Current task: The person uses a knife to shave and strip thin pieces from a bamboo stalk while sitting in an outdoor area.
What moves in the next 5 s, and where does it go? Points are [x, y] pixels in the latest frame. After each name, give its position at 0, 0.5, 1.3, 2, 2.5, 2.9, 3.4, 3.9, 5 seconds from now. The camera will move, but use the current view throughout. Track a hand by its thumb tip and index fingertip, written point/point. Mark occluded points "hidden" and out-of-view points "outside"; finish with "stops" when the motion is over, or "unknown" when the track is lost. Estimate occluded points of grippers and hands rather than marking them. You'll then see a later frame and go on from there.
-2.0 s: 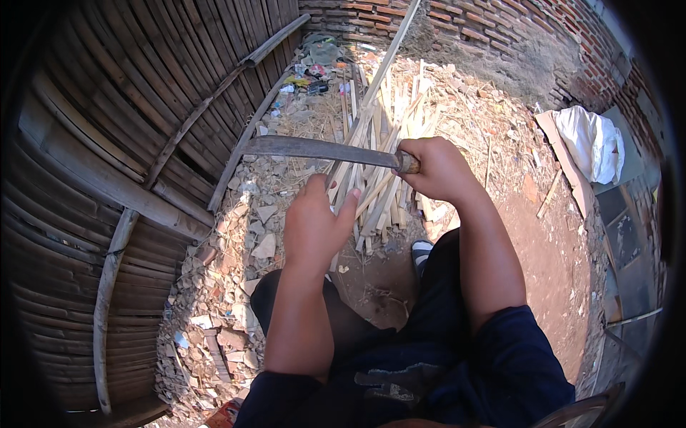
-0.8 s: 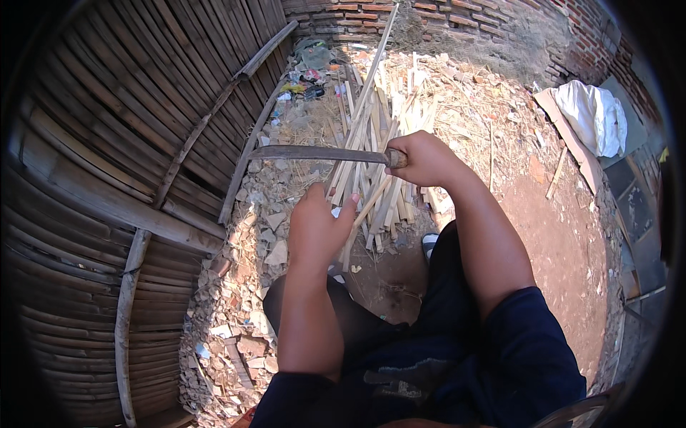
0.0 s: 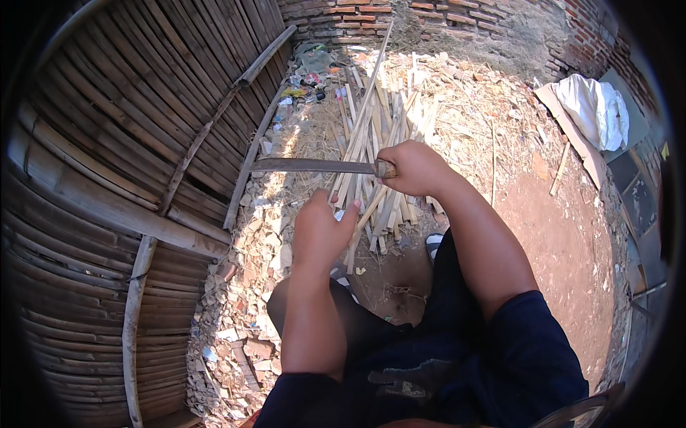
long knife with wooden handle: [326, 166] [337, 161] [326, 172] [324, 177] [340, 156] [360, 109] [372, 96] [405, 74] [400, 87]
long thin bamboo strip: [363, 106] [367, 92] [370, 93] [373, 104] [357, 94] [352, 92] [357, 91] [369, 86] [369, 122]
left hand: [356, 203]/[331, 200] [356, 199]/[330, 196] [357, 197]/[329, 191] [357, 200]/[331, 198] [351, 192]/[325, 197] [347, 192]/[320, 196] [347, 193]/[322, 197] [342, 197]/[318, 200] [339, 216]/[314, 219]
right hand: [384, 178]/[390, 165] [397, 170]/[402, 156] [391, 167]/[398, 159] [391, 173]/[391, 163] [402, 164]/[403, 150] [408, 152]/[416, 144] [414, 139]/[423, 132] [428, 128]/[438, 124] [441, 135]/[448, 128]

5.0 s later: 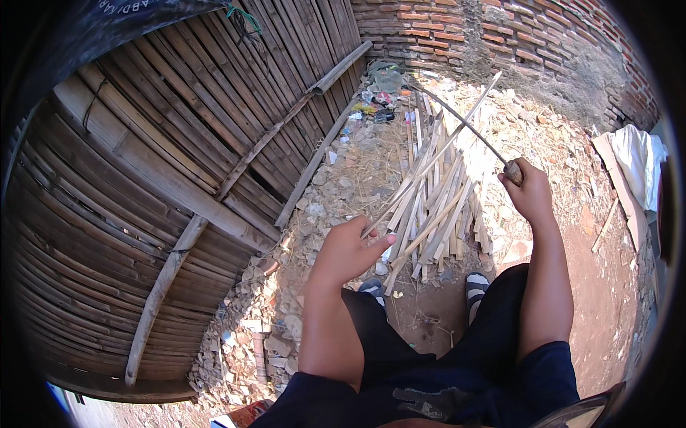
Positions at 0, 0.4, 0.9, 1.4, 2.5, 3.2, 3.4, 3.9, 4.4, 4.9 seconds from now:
long knife with wooden handle: [469, 126] [473, 122] [470, 134] [458, 151] [442, 186] [464, 148] [467, 147] [482, 137] stops
long thin bamboo strip: [437, 156] [435, 152] [438, 150] [444, 152] [452, 163] [450, 149] [451, 154] stops
left hand: [395, 240]/[370, 238] [397, 238]/[373, 237] [403, 234]/[377, 233] [404, 238]/[382, 232] [408, 237]/[384, 235] [407, 231]/[383, 230] stops
right hand: [501, 179]/[508, 173] [497, 171]/[504, 168] [499, 176]/[506, 173] [499, 178]/[505, 175] [490, 197]/[496, 191] [497, 184]/[503, 180] [500, 185]/[505, 181] [506, 183]/[512, 175] stops

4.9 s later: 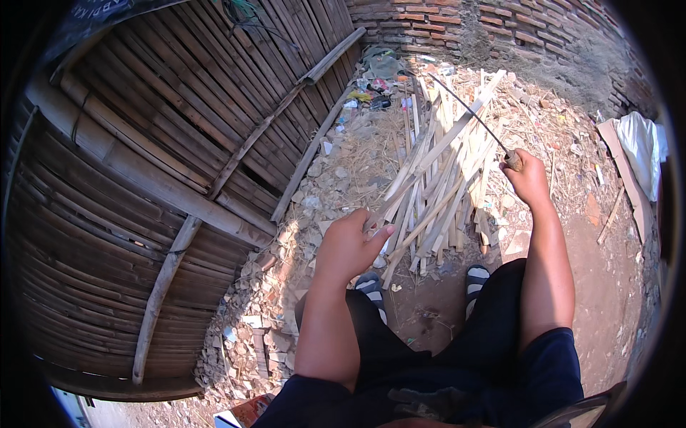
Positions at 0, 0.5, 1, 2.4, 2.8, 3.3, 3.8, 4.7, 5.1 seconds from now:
long knife with wooden handle: [478, 119] [438, 144] [443, 150] [423, 177] [464, 132] [467, 130] [460, 134] [428, 172] [459, 137]
long thin bamboo strip: [439, 148] [437, 132] [438, 137] [437, 142] [434, 148] stops
right hand: [500, 169]/[505, 164] [486, 171]/[492, 168] [491, 174]/[494, 169] [478, 187]/[484, 182] [493, 173]/[498, 168] [492, 169]/[498, 167] [487, 175]/[493, 169] [480, 191]/[484, 183] [490, 178]/[499, 174]

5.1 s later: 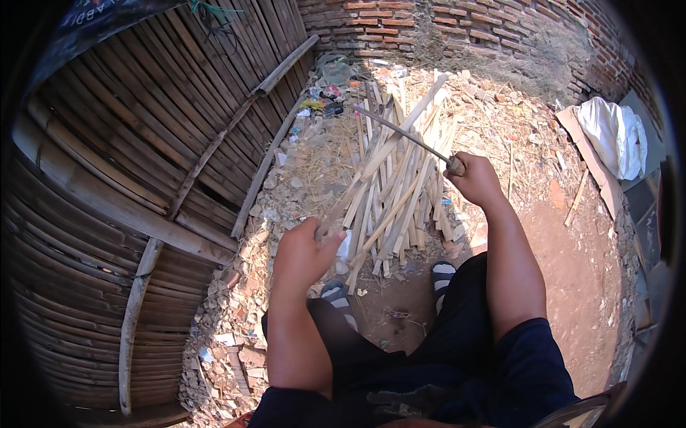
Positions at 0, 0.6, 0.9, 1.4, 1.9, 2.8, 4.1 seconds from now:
long knife with wooden handle: [411, 137] [407, 142] [391, 153] [384, 173] [377, 184] [407, 149] [388, 167]
right hand: [445, 175]/[454, 170] [443, 178]/[451, 172] [436, 183]/[442, 174] [433, 192]/[439, 180] [430, 195]/[438, 185] [442, 184]/[448, 176] [435, 187]/[441, 178]

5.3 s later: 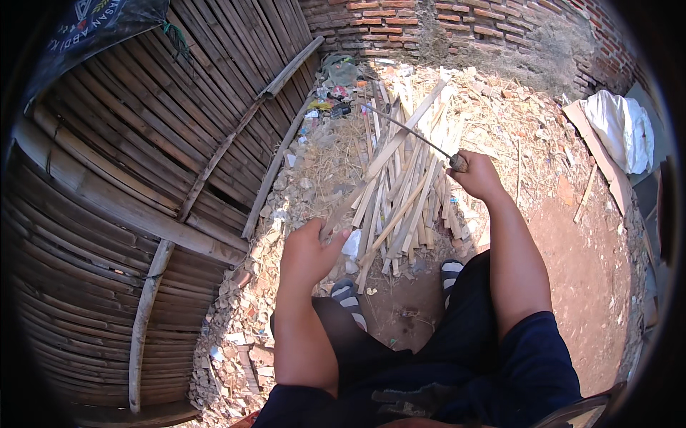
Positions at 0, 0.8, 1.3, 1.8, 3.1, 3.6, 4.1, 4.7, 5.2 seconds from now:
long knife with wooden handle: [415, 134] [404, 147] [414, 132] [421, 133] [393, 159] [413, 138] [404, 140] [396, 164] [393, 169]
long thin bamboo strip: [385, 155] [387, 151] [389, 152] [390, 154] [390, 145] [391, 146] [383, 141] [386, 146] [384, 148]
right hand: [448, 175]/[453, 166] [444, 182]/[451, 173] [448, 175]/[455, 169] [451, 173]/[459, 168] [444, 182]/[449, 173] [449, 176]/[454, 168] [445, 176]/[455, 171] [444, 185]/[448, 173] [442, 192]/[444, 178]

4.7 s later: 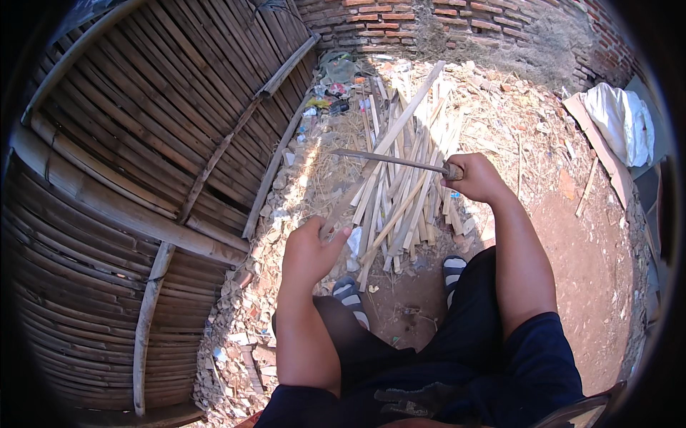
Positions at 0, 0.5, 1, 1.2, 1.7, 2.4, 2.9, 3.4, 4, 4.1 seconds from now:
long knife with wooden handle: [397, 160] [393, 166] [402, 151] [398, 164] [399, 158] [414, 136] [411, 143] [404, 150] [406, 149] [411, 145]

